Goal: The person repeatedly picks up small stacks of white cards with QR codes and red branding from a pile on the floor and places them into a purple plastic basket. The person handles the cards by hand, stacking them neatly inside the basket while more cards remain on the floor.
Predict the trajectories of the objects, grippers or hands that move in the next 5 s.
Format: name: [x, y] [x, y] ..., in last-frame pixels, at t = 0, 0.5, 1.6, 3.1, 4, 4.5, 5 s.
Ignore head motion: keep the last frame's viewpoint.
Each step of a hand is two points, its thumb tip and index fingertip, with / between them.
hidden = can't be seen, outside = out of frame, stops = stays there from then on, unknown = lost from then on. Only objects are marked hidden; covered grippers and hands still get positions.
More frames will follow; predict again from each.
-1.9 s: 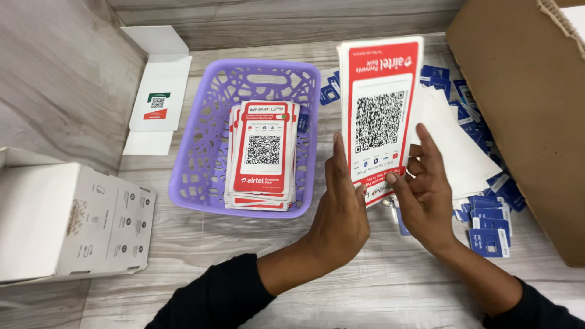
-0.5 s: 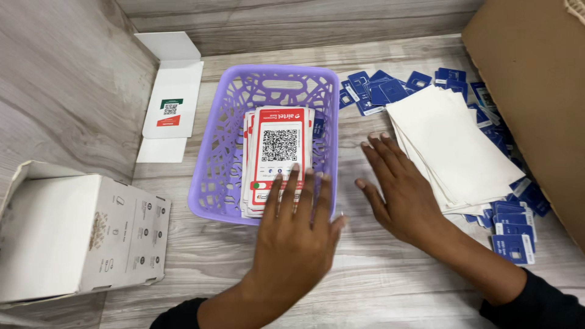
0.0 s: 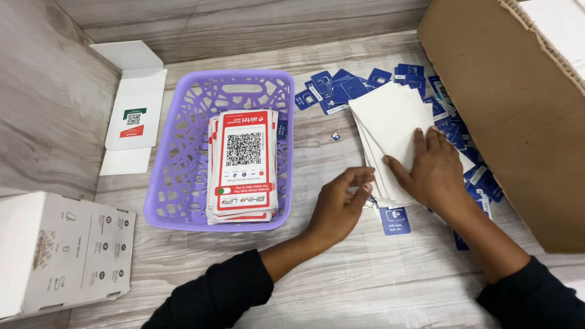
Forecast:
stack of red and white QR cards: hidden [408, 138] [342, 161] [350, 161] [340, 160] stops
left hand: [370, 185]/[373, 171] [355, 169]/[362, 157] [335, 165]/[316, 139] [333, 158]/[326, 142] [331, 161]/[316, 141] [331, 161]/[313, 141] [331, 157]/[320, 141]
right hand: [388, 160]/[423, 130] [403, 159]/[416, 141] [395, 163]/[421, 135] [387, 163]/[392, 165] [405, 154]/[410, 158] [410, 146]/[420, 146] [443, 130]/[446, 132]

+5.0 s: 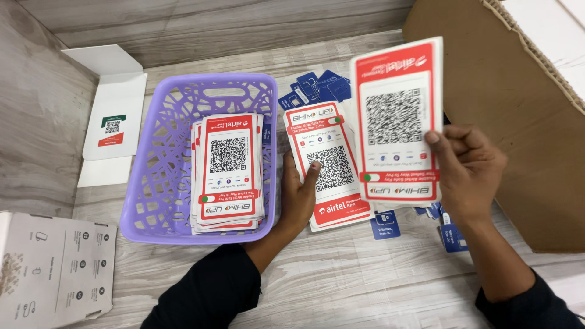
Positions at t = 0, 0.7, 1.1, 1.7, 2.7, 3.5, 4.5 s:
stack of red and white QR cards: [327, 165] [330, 165] [329, 166] [331, 168] [332, 166] [347, 146] [219, 165]
left hand: [318, 163]/[307, 147] [321, 169]/[305, 147] [321, 169]/[306, 148] [324, 170]/[308, 148] [321, 165]/[310, 146] [335, 177]/[318, 152] [204, 189]/[196, 179]
right hand: [427, 134]/[430, 136] [390, 158]/[405, 140] [411, 144]/[417, 150] [378, 163]/[384, 156] [428, 130]/[430, 130] [358, 176]/[361, 164] [233, 180]/[241, 166]

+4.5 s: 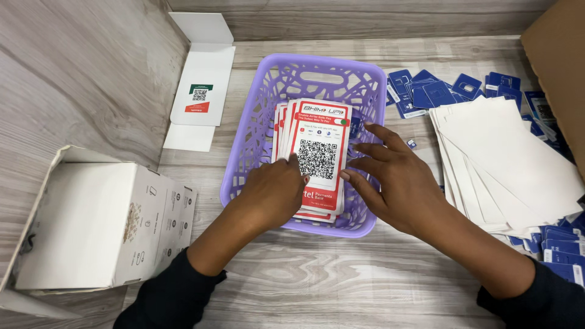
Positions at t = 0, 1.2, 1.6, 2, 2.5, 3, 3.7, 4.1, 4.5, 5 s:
stack of red and white QR cards: hidden [515, 153] [505, 152] [432, 183] [432, 182] [438, 184] [432, 185] stops
left hand: [305, 179]/[293, 166] [444, 186]/[447, 172] [452, 190]/[433, 153] [417, 177]/[398, 147] [414, 173]/[402, 148] [415, 165]/[405, 142] [425, 183]/[401, 146] [421, 182]/[398, 146] stops
right hand: [348, 178]/[352, 164] [525, 175]/[535, 160] [544, 188]/[552, 168] [512, 194]/[561, 162] [523, 198]/[531, 173] [494, 198]/[513, 161] [491, 197]/[536, 165] [503, 195]/[544, 160] [528, 190]/[557, 154] [495, 196]/[541, 168]

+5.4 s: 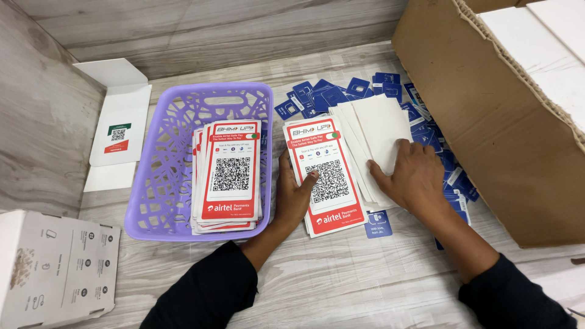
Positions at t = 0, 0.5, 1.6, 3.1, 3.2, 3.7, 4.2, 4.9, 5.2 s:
right hand: [371, 166]/[402, 147] [411, 147]/[414, 140] [366, 182]/[394, 148] [378, 184]/[415, 151] [386, 174]/[413, 146] [346, 199]/[337, 181] [371, 185]/[411, 161] [377, 187]/[409, 157] [376, 188]/[409, 149]

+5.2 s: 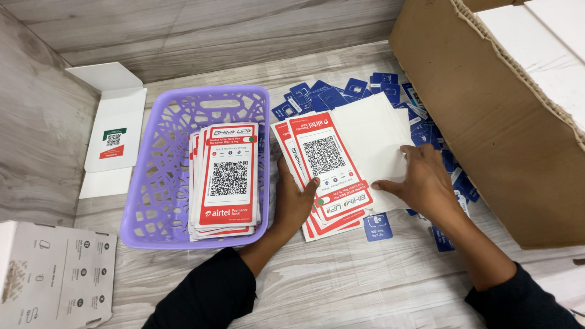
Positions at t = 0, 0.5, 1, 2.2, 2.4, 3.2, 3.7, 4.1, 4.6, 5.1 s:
stack of red and white QR cards: [324, 172] [323, 172] [323, 171] [350, 136] [282, 134] [220, 179] [232, 176] stops
left hand: [316, 180]/[290, 151] [315, 180]/[292, 151] [314, 178]/[290, 150] [313, 205]/[277, 158] [248, 206]/[215, 151] [208, 198]/[197, 168] [343, 224]/[346, 194] [332, 188]/[327, 165] stops
right hand: [374, 190]/[406, 151] [373, 186]/[405, 151] [409, 152]/[410, 123] [344, 191]/[355, 149] [295, 198]/[294, 148] [246, 215]/[235, 173] [359, 183]/[394, 149] [367, 193]/[410, 157] [367, 195]/[410, 154] [385, 172]/[389, 167]

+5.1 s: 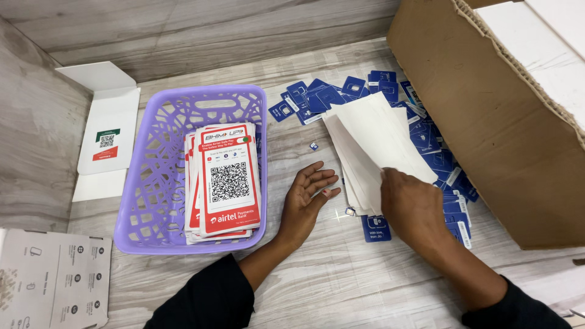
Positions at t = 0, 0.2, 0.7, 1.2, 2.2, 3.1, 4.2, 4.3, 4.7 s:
stack of red and white QR cards: [377, 146] [349, 136] [321, 175] [321, 175] [327, 162] [317, 160] [322, 180] [319, 180] [318, 182]
left hand: [329, 191]/[324, 164] [319, 183]/[308, 158] [308, 186]/[291, 163] [306, 184]/[291, 163] [284, 175]/[288, 161] [312, 186]/[301, 167] [316, 183]/[296, 159] [312, 182]/[292, 160] [309, 183]/[290, 161]
right hand: [384, 175]/[387, 169] [394, 163]/[390, 164] [365, 189]/[390, 155] [375, 181]/[384, 164] [376, 167]/[380, 193] [350, 196]/[359, 169] [359, 188]/[362, 191] [362, 182]/[369, 178] [364, 185]/[383, 158]

